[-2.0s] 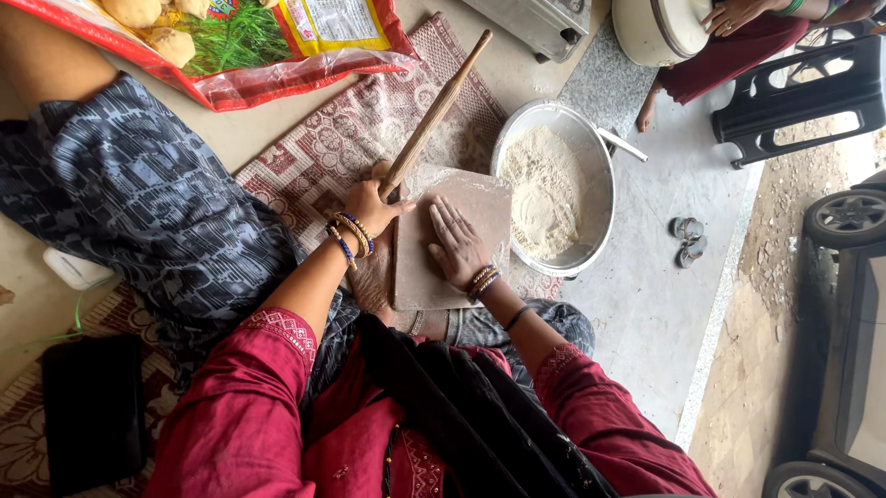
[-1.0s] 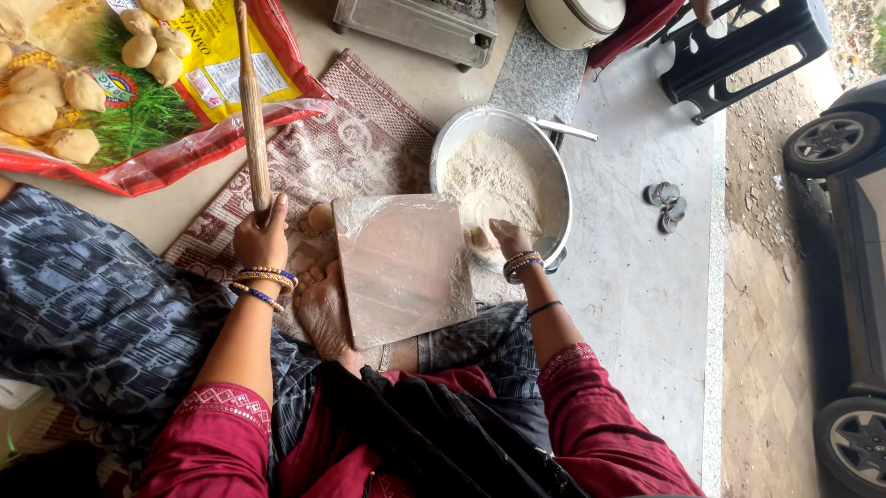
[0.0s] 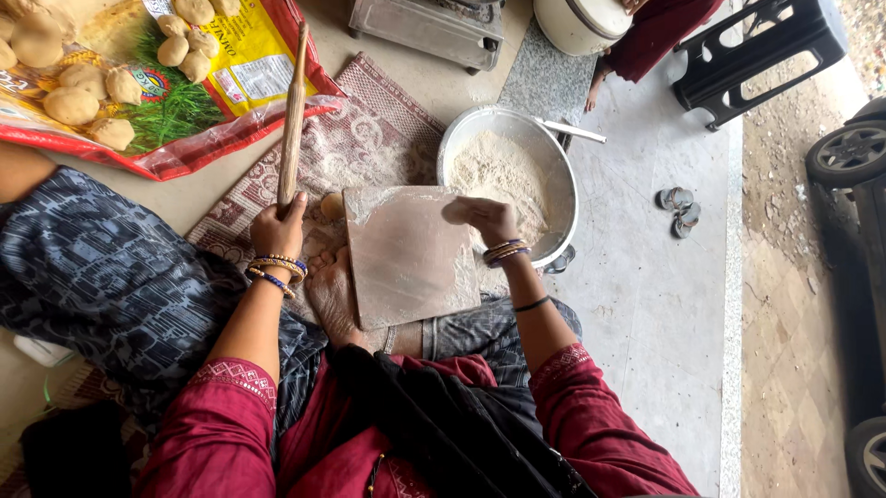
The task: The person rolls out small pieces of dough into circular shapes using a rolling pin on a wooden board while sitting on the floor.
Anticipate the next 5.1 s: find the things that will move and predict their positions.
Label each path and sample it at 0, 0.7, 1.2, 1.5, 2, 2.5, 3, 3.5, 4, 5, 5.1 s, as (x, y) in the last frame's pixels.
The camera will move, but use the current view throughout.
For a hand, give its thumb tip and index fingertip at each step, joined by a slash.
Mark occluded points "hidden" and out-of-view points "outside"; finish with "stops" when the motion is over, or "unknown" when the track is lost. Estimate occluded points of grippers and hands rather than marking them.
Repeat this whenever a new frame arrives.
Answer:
wooden rolling pin: (293, 122) (403, 237) (397, 253) (412, 287) (389, 302) (393, 266) (393, 253) (389, 244) (388, 245) (394, 252) (391, 229)
piece of dough: (458, 212) (413, 251) (413, 255) (434, 293) (422, 280) (403, 261) (409, 254) (406, 250) (403, 251) (404, 242) (407, 239)
left hand: (304, 193)/(296, 218) (351, 225)/(324, 246) (350, 220)/(322, 252) (345, 272)/(315, 298) (346, 281)/(317, 299) (329, 235)/(306, 249) (345, 215)/(311, 222) (335, 197)/(304, 204) (333, 203)/(303, 203) (338, 216)/(305, 212) (338, 170)/(301, 159)
right hand: (464, 215)/(463, 202) (461, 227)/(459, 204) (453, 228)/(461, 196) (427, 302)/(432, 254) (430, 265)/(424, 260) (449, 224)/(460, 193) (445, 225)/(449, 190) (441, 215)/(446, 181) (440, 220)/(444, 184) (444, 239)/(447, 200) (444, 208)/(449, 174)

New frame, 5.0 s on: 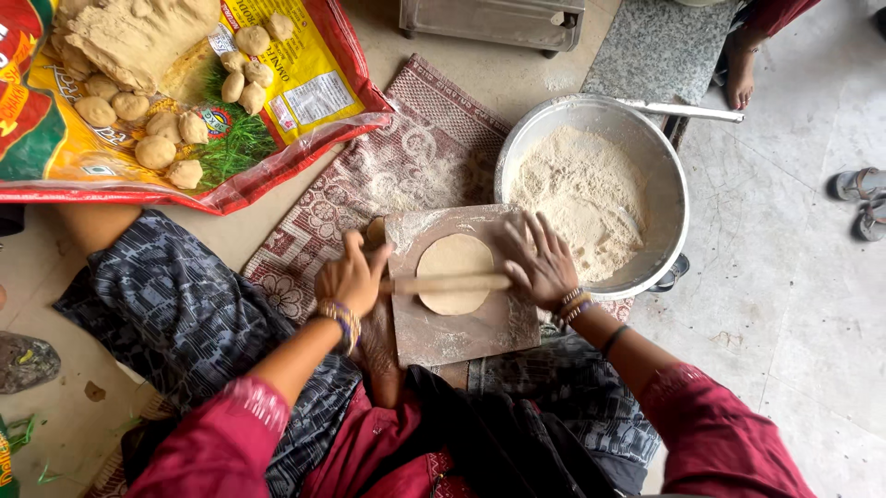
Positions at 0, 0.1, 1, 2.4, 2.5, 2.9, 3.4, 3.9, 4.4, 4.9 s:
wooden rolling pin: (446, 284) (442, 259) (445, 333) (425, 326) (431, 326) (455, 311) (464, 316) (466, 265) (455, 350) (361, 258)
piece of dough: (455, 274) (457, 271) (484, 247) (434, 250) (445, 273) (460, 291) (468, 285) (464, 291) (471, 285) (466, 278)
left hand: (385, 250)/(356, 244) (382, 203)/(348, 193) (374, 306)/(350, 325) (366, 300)/(345, 320) (367, 299)/(345, 322) (396, 293)/(370, 288) (415, 312)/(375, 286) (420, 206)/(381, 177) (411, 347)/(378, 356) (232, 284)/(272, 277)
right hand: (504, 267)/(509, 221) (505, 233)/(513, 191) (522, 231)/(523, 226) (472, 287)/(469, 282) (499, 288)/(484, 283) (527, 290)/(553, 255) (531, 297)/(538, 265) (526, 225)/(550, 189) (491, 290)/(500, 245) (461, 277)/(465, 263)

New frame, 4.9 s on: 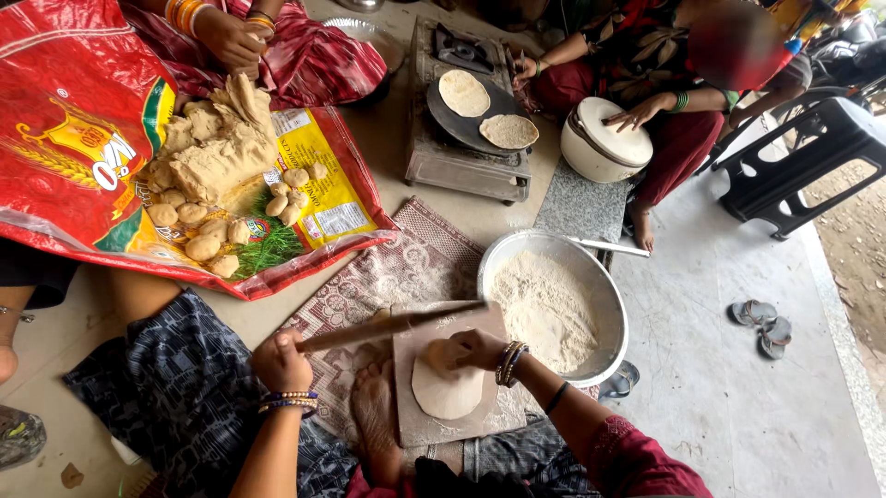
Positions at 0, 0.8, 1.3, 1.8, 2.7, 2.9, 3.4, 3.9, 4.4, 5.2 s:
wooden rolling pin: (381, 328) (244, 253) (196, 271) (157, 290) (229, 266) (244, 262) (205, 267) (208, 254) (211, 242) (397, 307)
piece of dough: (447, 379) (458, 107) stops
piece of dough: (223, 264) (223, 264) (274, 263) (341, 278) hidden hidden (477, 368) (539, 348) (519, 346) (461, 389)
left hand: (284, 338)/(301, 348) (260, 318)/(304, 327) (234, 337)/(271, 319) (228, 333)/(265, 325) (283, 319)/(306, 332) (285, 313)/(306, 329) (270, 313)/(292, 330) unknown
right hand: (450, 362)/(452, 351) (448, 220)/(442, 214) (277, 280)/(266, 266) (333, 281)/(338, 281) (455, 395)/(451, 356) (449, 378)/(441, 343) (475, 381)/(468, 365) (543, 332)/(541, 327) (516, 335)/(521, 333) (459, 393)/(447, 387)

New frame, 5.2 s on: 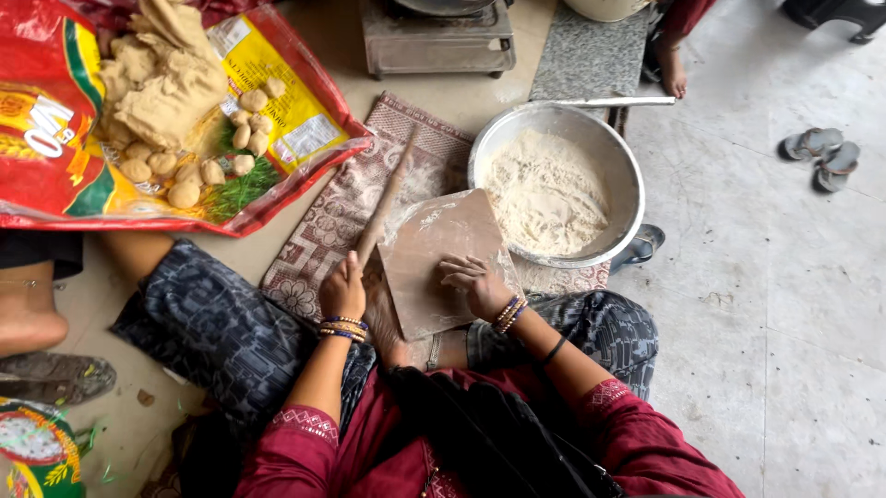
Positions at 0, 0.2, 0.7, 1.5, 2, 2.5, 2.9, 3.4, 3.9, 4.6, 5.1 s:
wooden rolling pin: (382, 210) (434, 251) (427, 246) (440, 319) (445, 307) (452, 317) (443, 289) (429, 279) (431, 306) (448, 313) (439, 309)
piece of dough: (457, 281) (452, 269) (451, 243) (460, 289) (450, 290) (453, 292) (442, 274) (444, 270) (441, 276) (568, 203) (441, 227)
left hand: (351, 255)/(355, 266) (383, 262)/(373, 282) (395, 215)/(358, 190) (386, 304)/(366, 326) (388, 297)/(370, 313) (428, 336)/(403, 286) (413, 296)/(378, 254) (387, 261)/(354, 243) (372, 302)/(349, 324) (373, 295)/(353, 319) (380, 297)/(357, 318)
right hand: (458, 284)/(445, 281) (505, 236)/(501, 213) (482, 219)/(489, 187) (469, 271)/(465, 267) (494, 268)/(494, 246) (500, 272)/(499, 236) (485, 264)/(488, 224) (473, 261)/(478, 223) (445, 244)/(448, 240) (588, 207)/(587, 204) (463, 246)/(462, 243)

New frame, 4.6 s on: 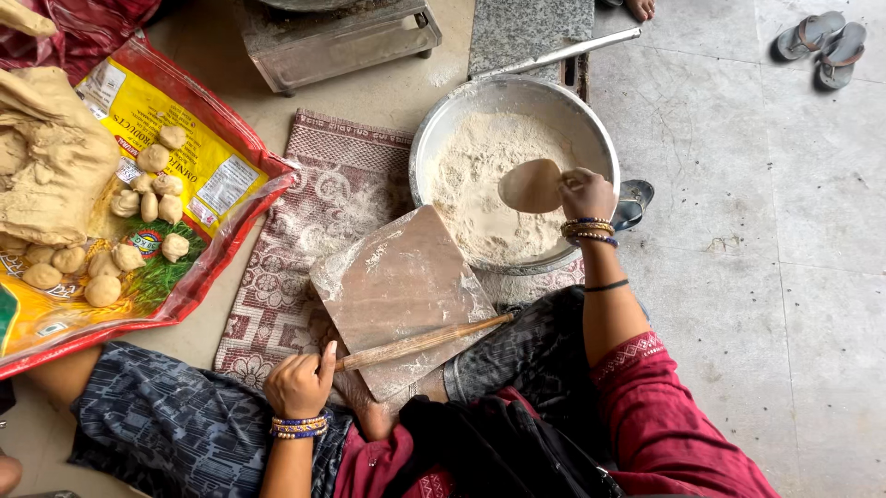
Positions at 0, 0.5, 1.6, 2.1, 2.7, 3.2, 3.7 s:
wooden rolling pin: (419, 342) (408, 340) (392, 267) (400, 272) (392, 254) (413, 359) (427, 371)
piece of dough: (532, 185) (392, 250) (419, 282) (417, 283) (414, 275) (411, 296) (403, 248)
left hand: (332, 344)/(317, 373) (340, 344)/(322, 369) (339, 249)/(288, 228) (355, 263)/(308, 229) (336, 233)/(287, 210) (365, 366)/(356, 384) (358, 367)/(345, 394)
right hand: (555, 185)/(553, 181) (421, 266)/(420, 260) (441, 209)/(428, 171) (447, 224)/(439, 189) (447, 207)/(436, 170) (427, 299)/(426, 250) (420, 260)/(414, 249)

